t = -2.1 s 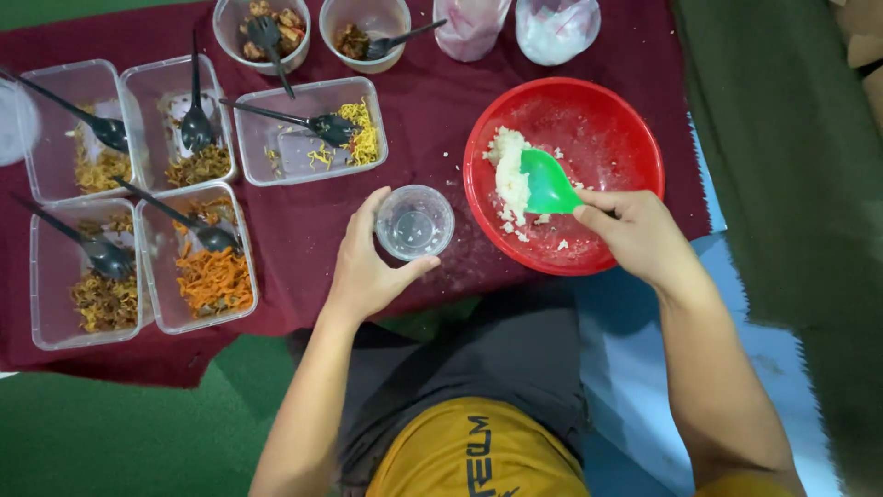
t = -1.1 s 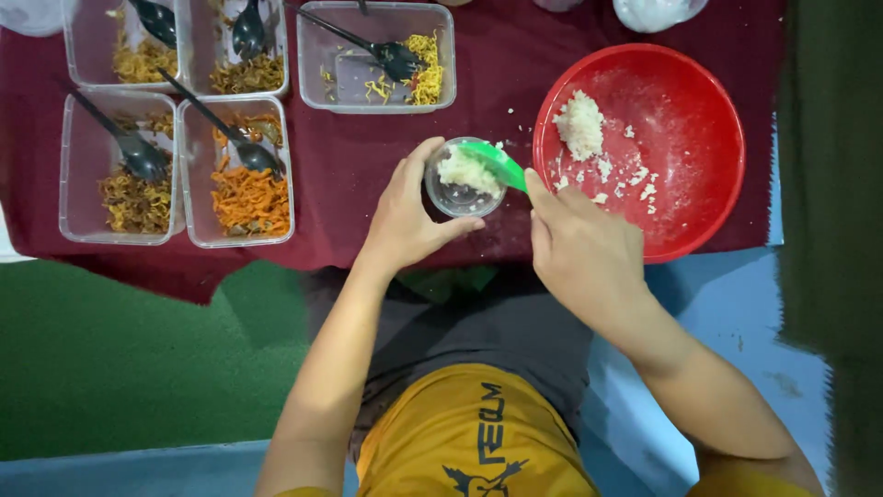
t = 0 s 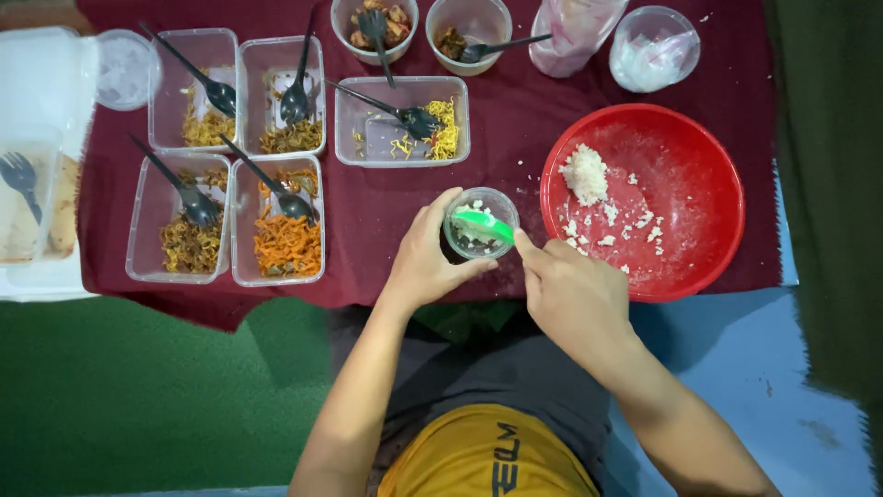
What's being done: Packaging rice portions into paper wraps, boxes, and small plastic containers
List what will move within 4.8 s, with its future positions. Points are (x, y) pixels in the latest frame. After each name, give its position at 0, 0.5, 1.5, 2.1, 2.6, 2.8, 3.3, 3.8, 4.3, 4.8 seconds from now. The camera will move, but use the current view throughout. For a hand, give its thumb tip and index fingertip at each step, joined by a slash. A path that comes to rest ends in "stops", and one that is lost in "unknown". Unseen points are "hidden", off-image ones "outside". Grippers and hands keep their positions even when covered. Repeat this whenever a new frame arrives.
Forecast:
green plastic rice scoop: (487, 225) (491, 229) (498, 228) (503, 236) (500, 228) (574, 203) (611, 180) (604, 177) (603, 182) (575, 202)
left hand: (494, 272)/(460, 189) (495, 267)/(460, 186) (492, 279)/(459, 196) (486, 277)/(461, 195) (490, 275)/(460, 190) (490, 271)/(458, 188) (572, 273)/(539, 215) (583, 268)/(534, 205) (587, 266)/(536, 202) (498, 272)/(446, 205)
right hand: (532, 264)/(514, 242) (530, 267)/(518, 243) (534, 263)/(530, 231) (535, 264)/(528, 244) (540, 257)/(527, 236) (603, 246)/(609, 216) (656, 222)/(639, 199) (645, 228)/(628, 197) (635, 221)/(625, 193) (614, 243)/(609, 212)

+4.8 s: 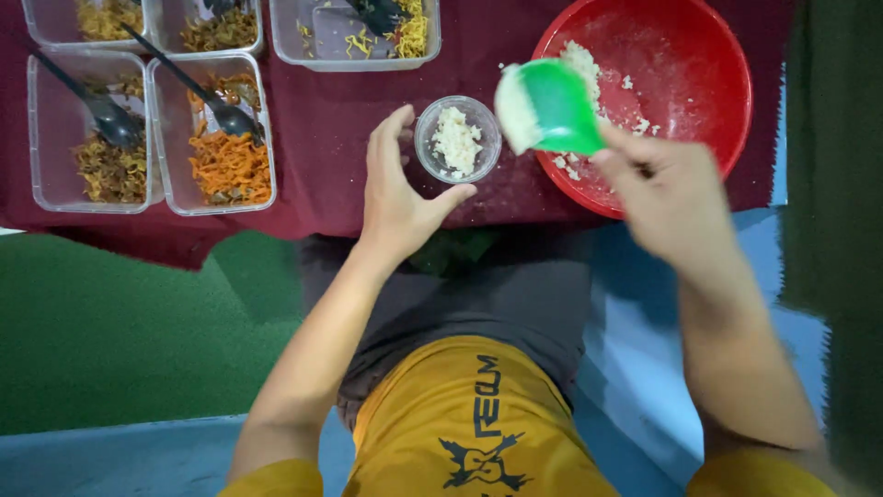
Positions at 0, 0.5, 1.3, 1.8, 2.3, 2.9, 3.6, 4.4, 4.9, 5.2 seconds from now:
green plastic rice scoop: (559, 109) (469, 134) (468, 135) (485, 128) (478, 136) (666, 75) (622, 81) (656, 77) (638, 117) (634, 92)
left hand: (471, 193)/(410, 114) (472, 185)/(426, 114) (470, 182)/(425, 88) (465, 188)/(418, 84) (464, 196)/(424, 83) (502, 184)/(479, 136) (549, 147)/(543, 88) (551, 159)/(522, 90) (544, 185)/(535, 138) (516, 188)/(493, 144)
right hand: (600, 157)/(597, 120) (503, 180)/(494, 144) (511, 176)/(504, 144) (527, 166)/(517, 143) (513, 168)/(511, 144) (692, 130)/(700, 101) (634, 125)/(638, 108) (684, 132)/(688, 96) (667, 166)/(672, 134) (662, 153)/(669, 120)

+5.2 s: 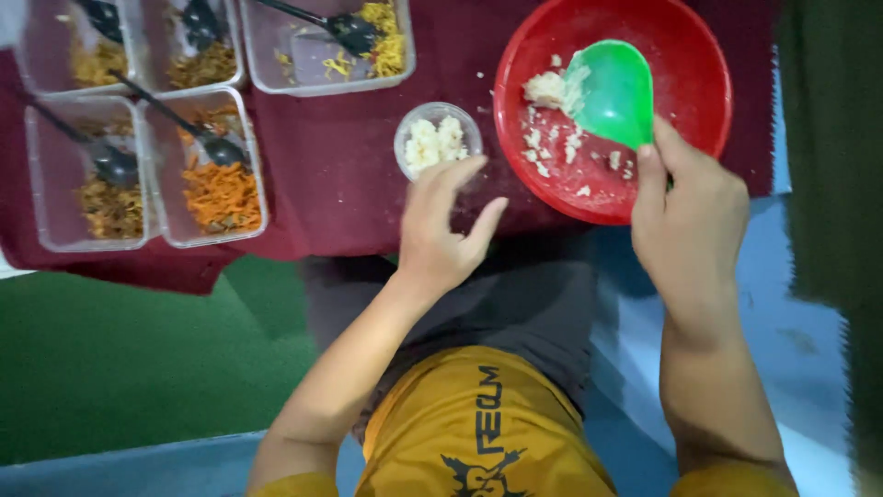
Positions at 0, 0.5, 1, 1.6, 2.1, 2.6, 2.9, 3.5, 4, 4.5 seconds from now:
green plastic rice scoop: (613, 95) (481, 157) (453, 173) (458, 179) (451, 184) (443, 183) (453, 193) (456, 193) (455, 184) (462, 191)
small clear plastic cup: (437, 144) (432, 165) (432, 178) (432, 176) (439, 178) (432, 173) (439, 179) (443, 180) (444, 182) (449, 186)
left hand: (500, 201)/(472, 160) (461, 205)/(401, 108) (442, 228)/(410, 121) (446, 225)/(414, 122) (454, 225)/(417, 122) (444, 219)/(405, 119) (452, 229)/(410, 122) (458, 234)/(426, 132) (456, 234)/(425, 137) (451, 233)/(433, 139)
right hand: (647, 155)/(652, 121) (518, 190)/(520, 175) (497, 174)/(509, 196) (503, 195)/(507, 206) (495, 203)/(500, 214) (489, 205)/(483, 196) (499, 210)/(497, 202) (497, 210)/(496, 213) (502, 199)/(500, 197) (505, 208)/(501, 203)

